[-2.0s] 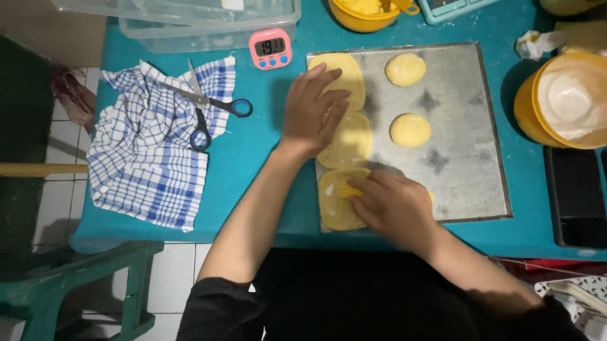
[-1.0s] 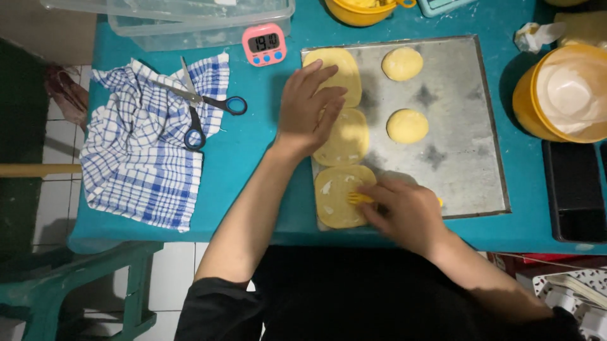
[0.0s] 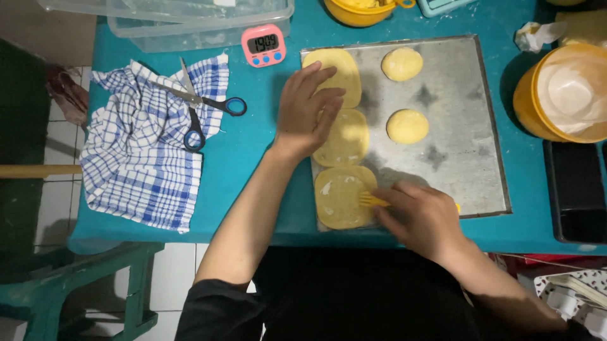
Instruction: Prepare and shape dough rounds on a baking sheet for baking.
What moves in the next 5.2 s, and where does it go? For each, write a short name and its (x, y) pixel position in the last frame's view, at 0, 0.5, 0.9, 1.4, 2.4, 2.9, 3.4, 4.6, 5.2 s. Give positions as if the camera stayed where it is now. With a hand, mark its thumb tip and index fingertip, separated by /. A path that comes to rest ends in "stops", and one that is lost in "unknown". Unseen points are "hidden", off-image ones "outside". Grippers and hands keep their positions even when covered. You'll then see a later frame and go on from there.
yellow plastic fork: (409, 204) (406, 194) (413, 208) (539, 173) (583, 169) stops
left hand: (339, 101)/(341, 93) (338, 101)/(340, 92) (334, 99)/(337, 92) (299, 80)/(315, 76) (327, 88)/(333, 83) (384, 99)/(384, 68) (384, 90)/(389, 54) (370, 111)/(376, 76) (384, 104)/(385, 64)
right hand: (377, 210)/(373, 192) (374, 198)/(374, 182) (380, 214)/(379, 197) (516, 156)/(523, 158) (377, 93)/(394, 47) (399, 107)/(394, 77) (398, 92)/(388, 72) (377, 77)/(367, 54) (398, 107)/(388, 82)

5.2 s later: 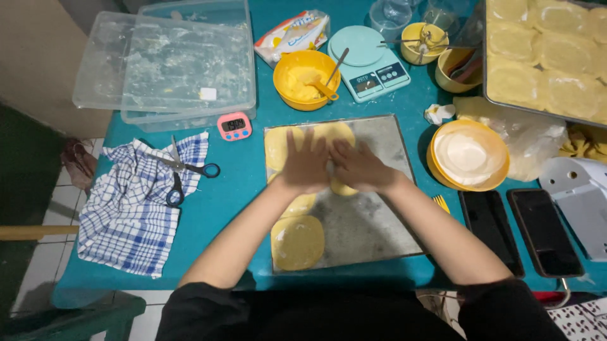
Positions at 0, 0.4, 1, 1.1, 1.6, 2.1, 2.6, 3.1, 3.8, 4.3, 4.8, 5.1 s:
left hand: (326, 169)/(325, 140) (321, 176)/(325, 150) (326, 160)/(317, 135) (326, 159)/(317, 132) (305, 159)/(297, 133) (306, 158)/(302, 131) (316, 179)/(321, 151) (322, 161)/(322, 134) (340, 159)/(339, 130) (331, 167)/(335, 140) (318, 183)/(323, 160) (301, 168)/(301, 142)
right hand: (339, 171)/(331, 153) (343, 166)/(341, 146) (332, 157)/(333, 130) (330, 156)/(330, 130) (315, 154)/(316, 131) (313, 168)/(316, 143) (333, 178)/(332, 156) (343, 167)/(341, 147) (341, 161)/(340, 138) (346, 173)/(344, 155) (339, 160)/(336, 139) (322, 169)/(321, 147)

